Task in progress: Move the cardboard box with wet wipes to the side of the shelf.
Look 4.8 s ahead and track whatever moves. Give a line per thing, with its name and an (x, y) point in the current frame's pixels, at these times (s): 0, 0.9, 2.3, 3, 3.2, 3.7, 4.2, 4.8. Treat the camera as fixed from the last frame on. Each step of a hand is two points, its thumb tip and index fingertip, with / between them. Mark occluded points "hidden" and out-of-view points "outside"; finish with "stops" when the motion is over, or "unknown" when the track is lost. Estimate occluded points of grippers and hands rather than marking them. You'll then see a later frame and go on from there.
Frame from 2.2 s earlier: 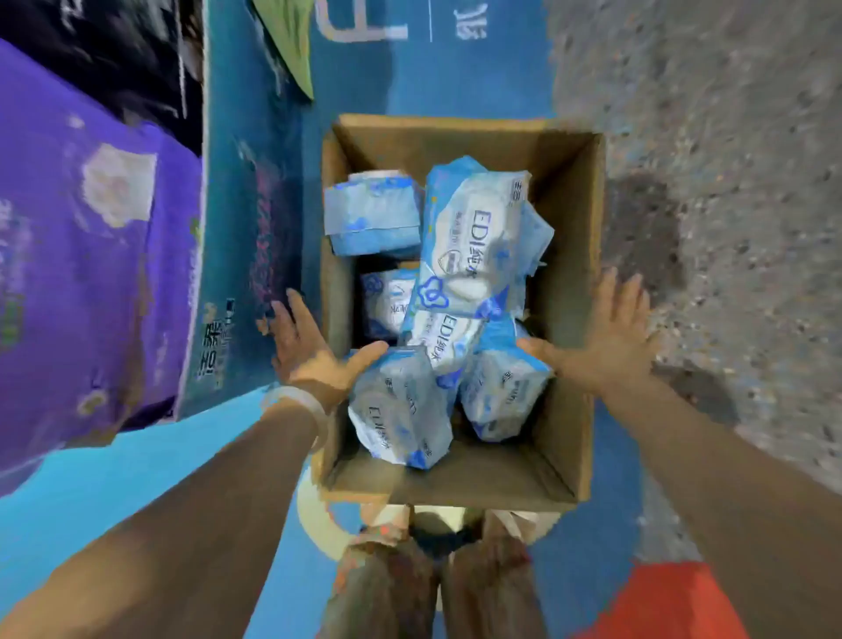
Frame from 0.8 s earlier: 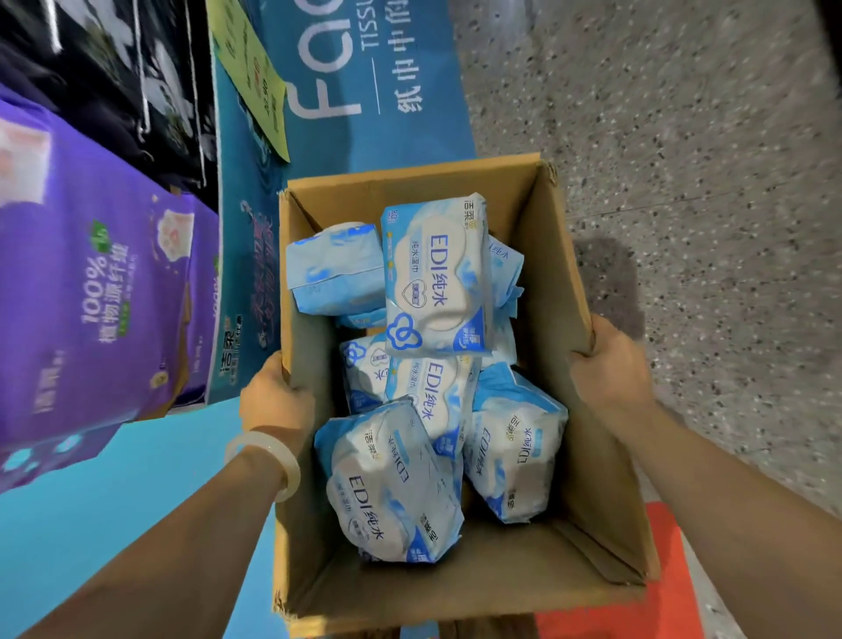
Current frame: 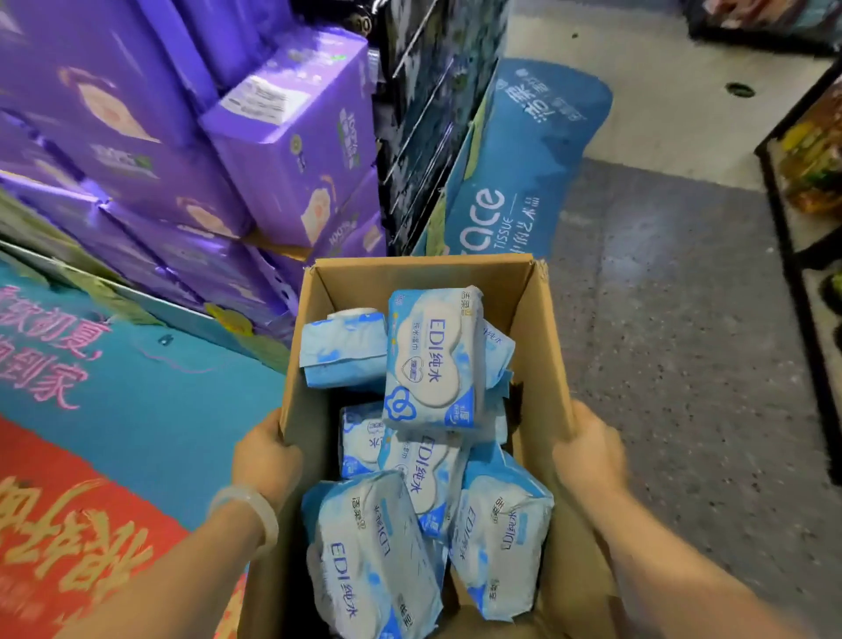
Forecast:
open cardboard box: (428, 461) outside outside outside outside outside outside outside
blue and white wet wipes pack: (434, 358) outside outside outside outside outside outside outside
blue and white wet wipes pack: (345, 350) outside outside outside outside outside outside outside
blue and white wet wipes pack: (372, 556) outside outside outside outside outside outside outside
blue and white wet wipes pack: (424, 474) outside outside outside outside outside outside outside
left hand: (284, 450)/(298, 437) outside outside outside outside outside outside outside
right hand: (563, 437)/(556, 416) (34, 414)/(34, 401) outside outside outside outside outside outside

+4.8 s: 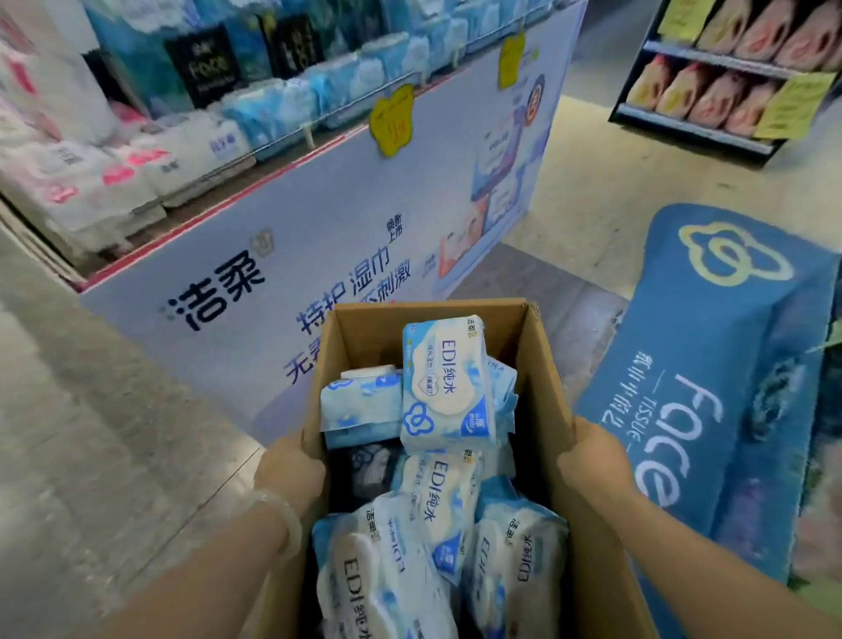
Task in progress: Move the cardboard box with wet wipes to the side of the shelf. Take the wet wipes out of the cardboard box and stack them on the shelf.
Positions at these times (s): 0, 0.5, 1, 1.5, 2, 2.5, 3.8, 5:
open cardboard box: (441, 481) (432, 383) (424, 397) (425, 416) stops
blue and white wet wipes pack: (447, 382) (455, 310) (444, 346) (439, 390) (436, 378) (441, 384) (446, 238) outside
blue and white wet wipes pack: (362, 407) (395, 317) (400, 344) (406, 377) stops
blue and white wet wipes pack: (382, 573) (381, 418) (377, 419) (378, 436) stops
blue and white wet wipes pack: (438, 498) (431, 376) (420, 394) (413, 422) stops
left hand: (308, 462)/(310, 447) (353, 341)/(360, 335) (369, 359)/(373, 353) (395, 396)/(380, 365) (414, 393)/(398, 379) (447, 374)/(440, 354) (444, 229)/(421, 248) outside
right hand: (570, 457)/(566, 448) (522, 376)/(523, 372) (485, 402)/(487, 400) (452, 421)/(477, 415) (444, 385)/(458, 376) (424, 391)/(444, 401) (448, 239)/(454, 230) outside

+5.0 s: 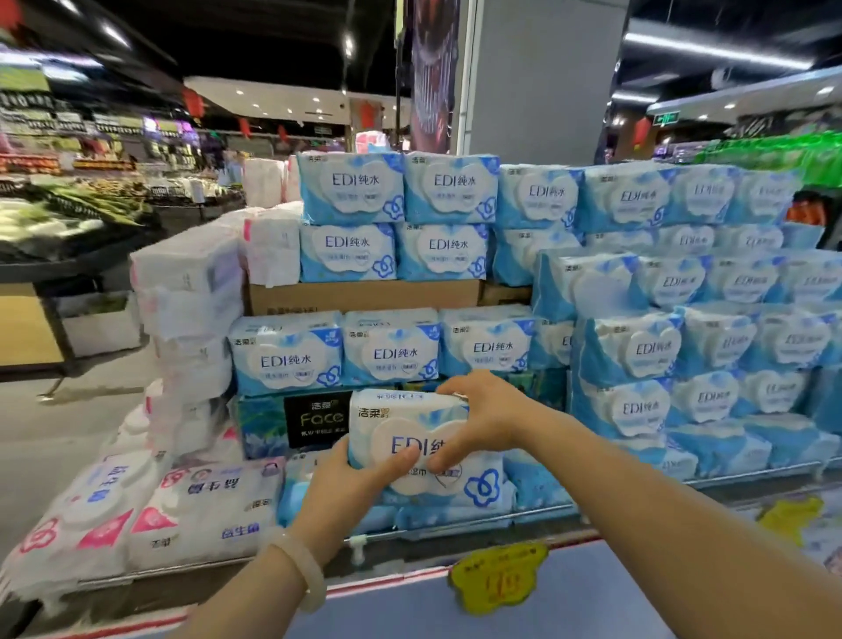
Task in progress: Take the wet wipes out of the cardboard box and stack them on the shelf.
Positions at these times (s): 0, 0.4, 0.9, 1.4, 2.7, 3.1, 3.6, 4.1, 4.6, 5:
blue and white wet wipes pack: (428, 448) (501, 305) (493, 290) (492, 289) hidden hidden hidden hidden hidden hidden
left hand: (416, 453)/(394, 438) (502, 299)/(480, 288) (492, 293)/(458, 282) (490, 298)/(436, 271) outside outside outside outside outside outside
right hand: (424, 467)/(429, 411) (512, 311)/(493, 264) (501, 297)/(492, 250) (501, 300)/(495, 250) outside outside outside outside outside outside

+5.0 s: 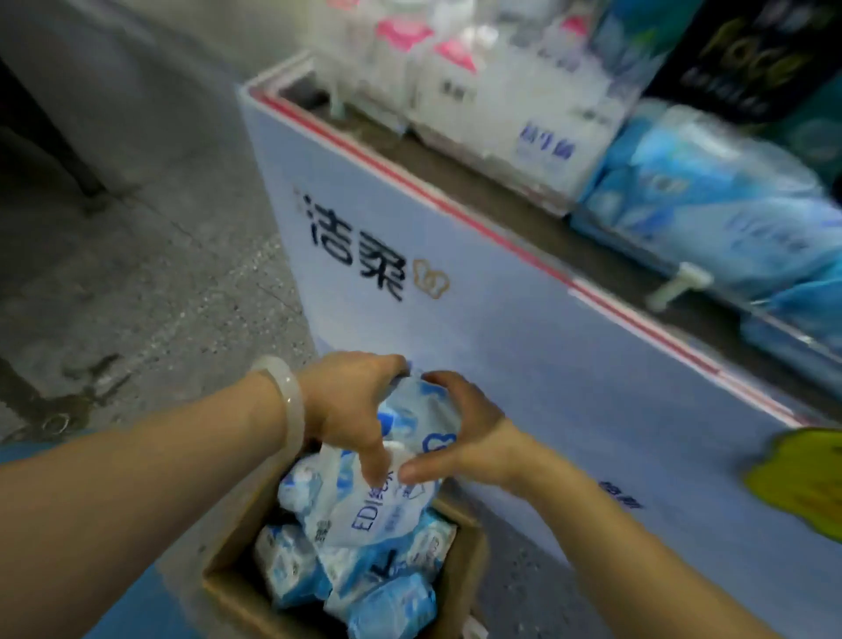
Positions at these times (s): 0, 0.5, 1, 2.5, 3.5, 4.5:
blue and white wet wipes pack: (384, 468) hidden outside outside stops
blue and white wet wipes pack: (303, 485) (303, 485) (303, 485) (303, 485) (303, 485) (321, 492)

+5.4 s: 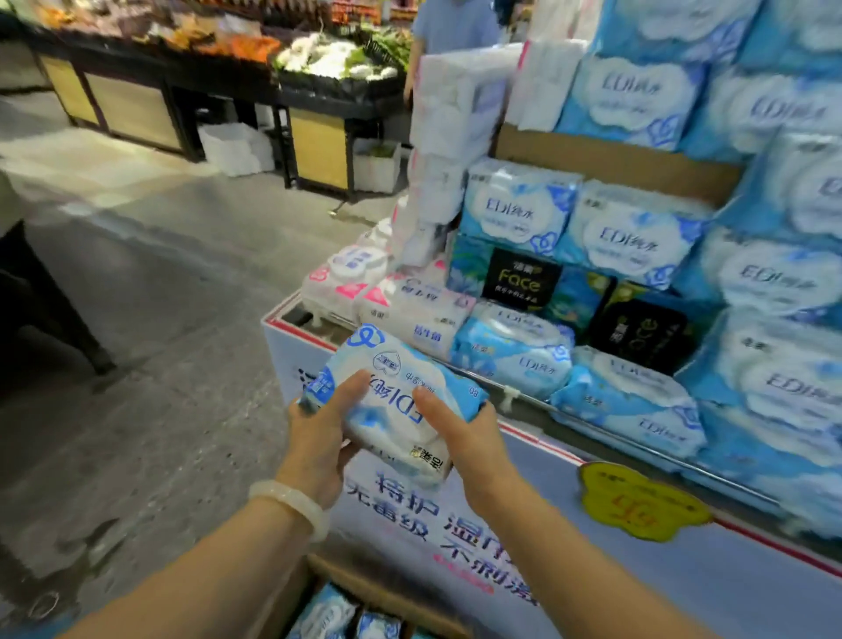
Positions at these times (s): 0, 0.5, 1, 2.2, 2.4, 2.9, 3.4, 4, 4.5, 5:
blue and white wet wipes pack: (395, 402) (619, 340) (632, 314) (647, 329) (645, 326) (653, 332) stops
left hand: (374, 379)/(354, 375) (626, 315)/(610, 315) (642, 288)/(627, 296) (634, 346)/(613, 274) (636, 349)/(612, 274) (623, 363)/(629, 270) (368, 507)/(339, 428) outside/(284, 619) outside outside
right hand: (408, 394)/(439, 387) (642, 343)/(654, 350) (652, 317)/(644, 323) (657, 359)/(673, 288) (661, 363)/(676, 292) (638, 361)/(657, 276) (374, 493)/(366, 425) outside/(364, 617) outside outside

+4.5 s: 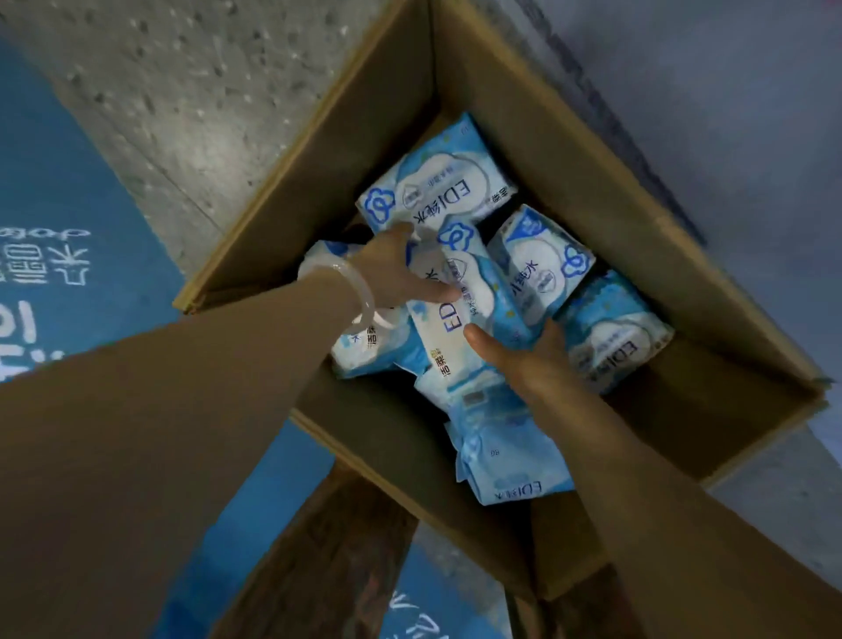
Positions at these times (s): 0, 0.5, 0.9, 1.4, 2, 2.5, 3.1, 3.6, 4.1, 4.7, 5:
blue and white wet wipes pack: (463, 300) (504, 304) (694, 352) hidden hidden hidden hidden hidden hidden hidden hidden
left hand: (452, 293)/(410, 229) (505, 305)/(448, 271) (680, 364)/(458, 212) unknown
right hand: (462, 323)/(536, 316) (501, 319)/(539, 301) outside/(725, 278) unknown

